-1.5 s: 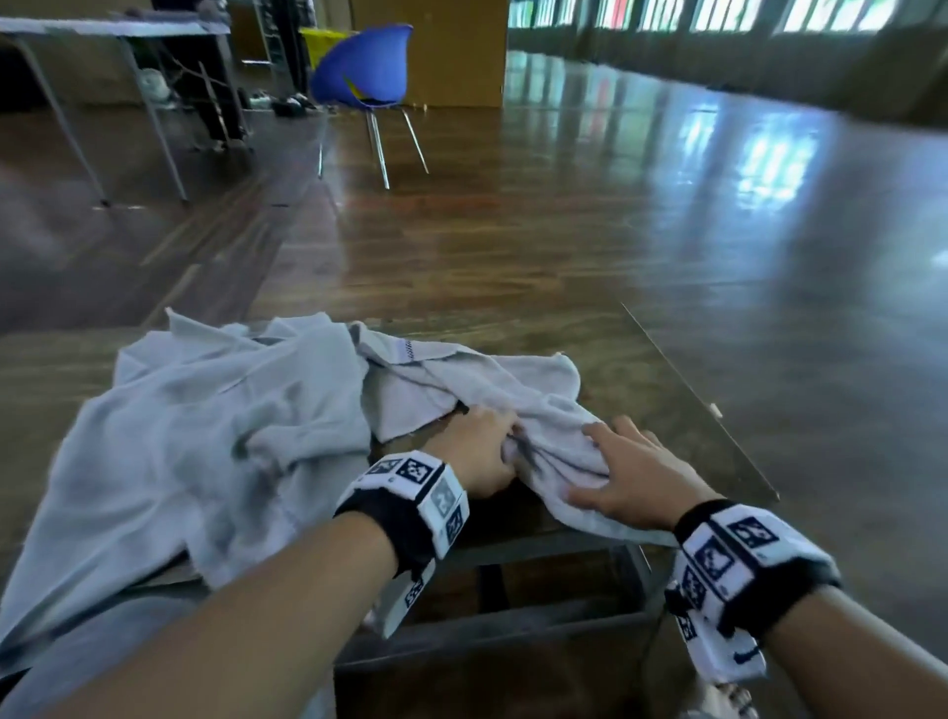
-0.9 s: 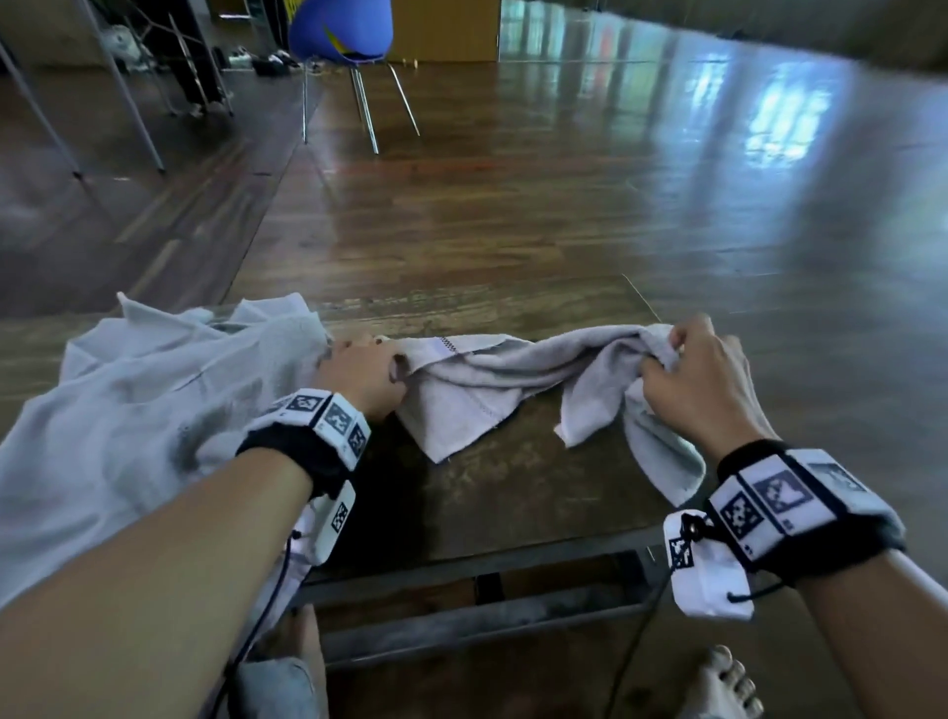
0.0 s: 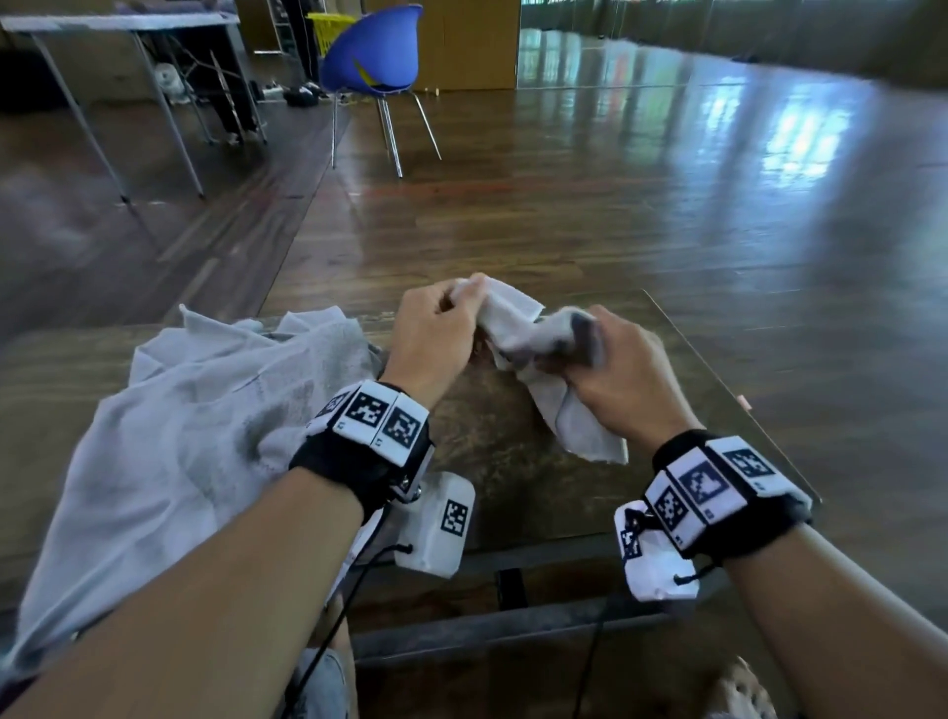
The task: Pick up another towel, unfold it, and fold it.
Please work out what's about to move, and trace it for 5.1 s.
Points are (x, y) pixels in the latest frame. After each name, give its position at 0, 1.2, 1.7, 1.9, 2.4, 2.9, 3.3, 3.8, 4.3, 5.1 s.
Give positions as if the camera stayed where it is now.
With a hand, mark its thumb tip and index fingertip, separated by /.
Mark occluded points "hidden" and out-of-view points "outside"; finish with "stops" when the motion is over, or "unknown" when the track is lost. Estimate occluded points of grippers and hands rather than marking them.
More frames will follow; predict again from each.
light grey towel with checkered stripe: (541, 356) (555, 375) (516, 411) (508, 423) (497, 170) (497, 260) (510, 267) (527, 252) (535, 336) (570, 449)
left hand: (479, 276)/(469, 325) (447, 305)/(455, 315) (483, 398)/(452, 406) (490, 395)/(462, 400) (429, 213)/(422, 201) (416, 225)/(429, 217) (433, 242)/(440, 247) (438, 217)/(450, 208) (424, 371)/(435, 372) (455, 417)/(430, 440)
right hand: (536, 360)/(573, 351) (667, 360)/(663, 367) (560, 380)/(562, 385) (528, 405)/(529, 409) (570, 226)/(570, 220) (599, 245)/(598, 244) (616, 239)/(617, 230) (653, 225)/(651, 224) (656, 351)/(652, 358) (703, 426)/(706, 444)

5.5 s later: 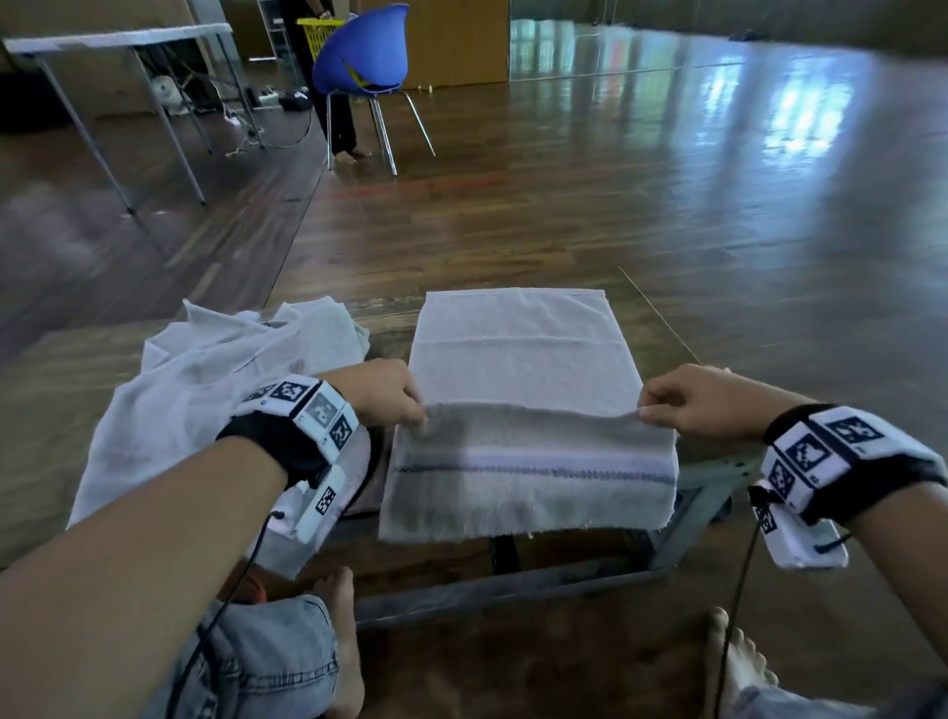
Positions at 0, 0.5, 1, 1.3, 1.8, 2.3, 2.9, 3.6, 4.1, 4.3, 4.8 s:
light grey towel with checkered stripe: (530, 408) (520, 382) (521, 429) (525, 439) (529, 444) (531, 437) (528, 432) (527, 436) (527, 422) (528, 295) (520, 338)
left hand: (422, 423)/(406, 435) (406, 366)/(406, 381) (400, 345)/(387, 353) (401, 362)/(399, 364) (417, 354)/(403, 365) (448, 343)/(435, 356) (421, 335)/(417, 337) (415, 347)/(417, 345) (414, 313)/(428, 319) (406, 212)/(408, 211) (413, 383)/(412, 381)
right hand: (635, 417)/(650, 431) (603, 356)/(611, 371) (607, 327)/(614, 345) (599, 348)/(609, 361) (587, 338)/(592, 346) (580, 319)/(583, 325) (612, 317)/(614, 315) (619, 340)/(618, 330) (624, 304)/(621, 313) (639, 203)/(647, 197) (644, 381)/(649, 377)

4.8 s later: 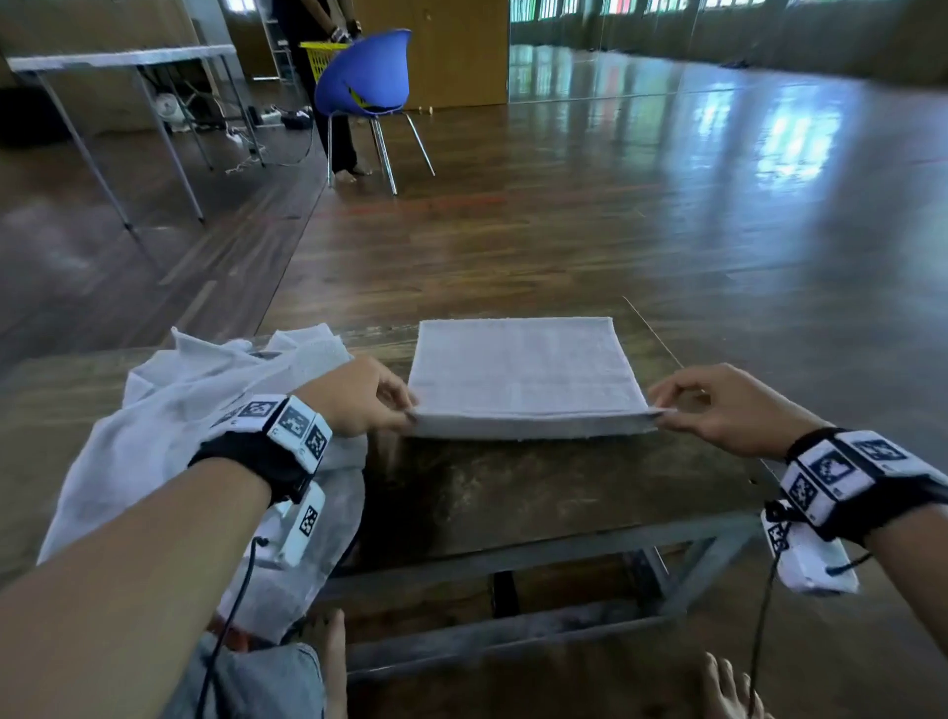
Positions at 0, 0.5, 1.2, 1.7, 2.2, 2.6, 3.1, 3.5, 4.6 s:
light grey towel with checkered stripe: (526, 378) (545, 455) (536, 406) (518, 386) (518, 386) (522, 390) (518, 395) (523, 450) (515, 455)
left hand: (411, 425)/(411, 422) (416, 417)/(414, 419) (424, 365)/(424, 362) (400, 414)/(397, 398) (412, 401)/(385, 401) (399, 418)/(383, 418) (464, 427)/(458, 426) (522, 458)/(515, 402) (486, 460)/(437, 406)
right hand: (658, 424)/(663, 421) (658, 413)/(664, 417) (636, 352)/(634, 351) (642, 410)/(632, 399) (625, 398)/(641, 414) (640, 416)/(656, 426) (578, 415)/(583, 429) (526, 459)/(516, 410) (546, 459)/(552, 400)

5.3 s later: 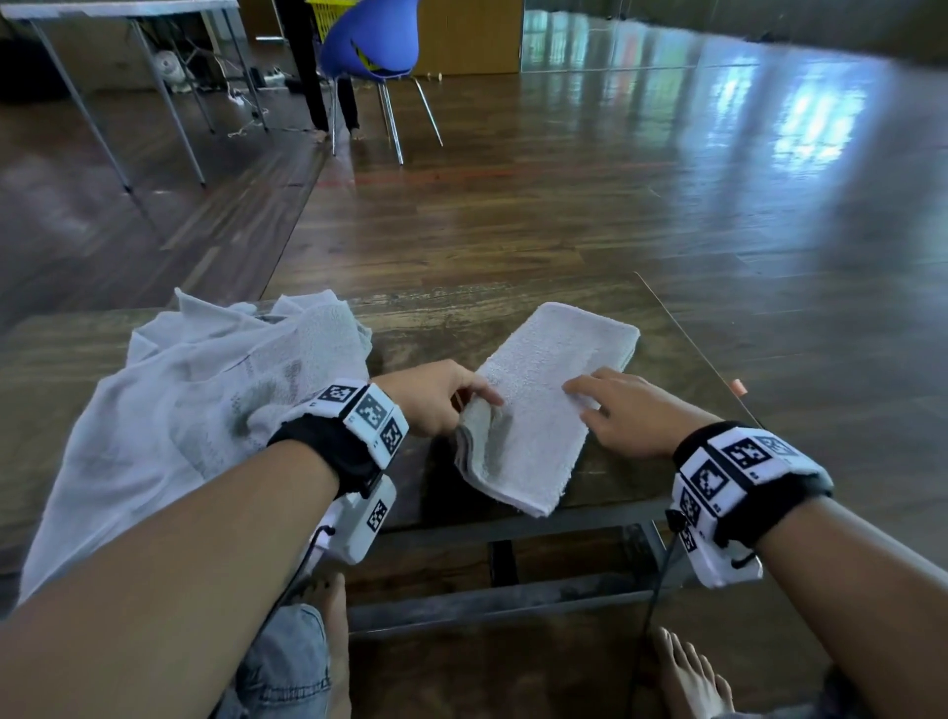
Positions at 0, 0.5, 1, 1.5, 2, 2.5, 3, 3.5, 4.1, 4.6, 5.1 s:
light grey towel with checkered stripe: (545, 403) (563, 370) (530, 426) (541, 403) (536, 402) (523, 410) (538, 429) stops
left hand: (451, 426)/(507, 410) (510, 330)/(495, 355) (494, 389)/(461, 410) (495, 346)/(484, 371) (495, 366)/(474, 363) (544, 407)/(525, 389) (565, 445)/(547, 431) (582, 389)/(566, 410) (554, 398)/(556, 395) (540, 430)/(526, 372) (534, 419)/(512, 373)
right hand: (584, 408)/(565, 383) (568, 482)/(546, 396) (580, 436)/(575, 427) (578, 378)/(582, 388) (575, 376)/(578, 368) (587, 393)/(593, 400) (577, 423)/(569, 421) (591, 437)/(563, 429) (568, 410)/(554, 406) (520, 408)/(536, 370) (551, 420)/(576, 382)

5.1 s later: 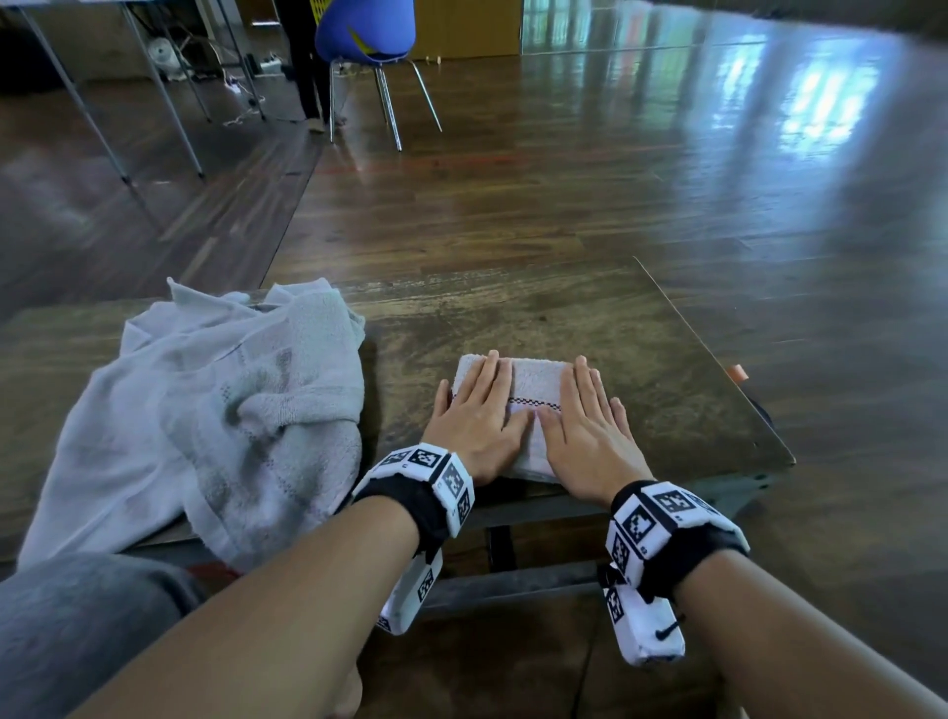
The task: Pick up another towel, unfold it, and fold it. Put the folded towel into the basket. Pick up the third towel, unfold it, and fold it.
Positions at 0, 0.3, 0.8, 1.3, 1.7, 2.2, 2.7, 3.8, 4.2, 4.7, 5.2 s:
light grey towel with checkered stripe: (527, 415) (527, 415) (527, 415) (527, 415) (527, 415) (482, 423) outside outside outside outside hidden
light grey towel with checkered stripe: (215, 422) (215, 422) (215, 422) (215, 422) (215, 422) (215, 422) (215, 422) (215, 422) (215, 422) (215, 422) (264, 420)
left hand: (527, 404)/(506, 359) (521, 399)/(499, 354) (513, 403)/(491, 359) (482, 397)/(444, 366) (483, 401)/(451, 398) (477, 383)/(471, 380) outside/(14, 336) outside outside outside (149, 448)/(149, 464)
right hand: (545, 405)/(571, 368) (553, 413)/(575, 373) (551, 415)/(573, 375) (549, 419)/(572, 377) (544, 422)/(564, 376) (510, 360)/(541, 360) (219, 357)/(231, 258) (121, 692)/(115, 657) outside/(149, 677) outside (166, 328)/(171, 343)

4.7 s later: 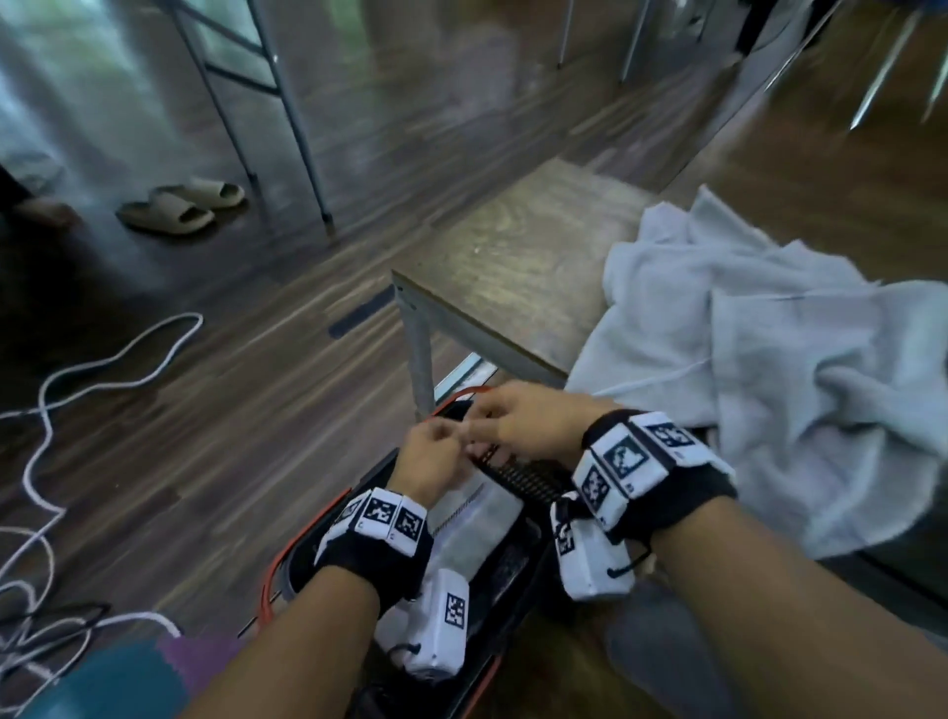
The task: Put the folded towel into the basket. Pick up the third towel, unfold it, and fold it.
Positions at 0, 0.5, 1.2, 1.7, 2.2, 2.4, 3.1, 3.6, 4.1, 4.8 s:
light grey towel with checkered stripe: (785, 371) (833, 394) outside outside outside outside outside outside outside outside
left hand: (467, 436)/(472, 443) (776, 369)/(752, 380) outside outside outside outside outside outside outside outside
right hand: (455, 424)/(463, 443) outside outside outside outside outside outside outside outside outside

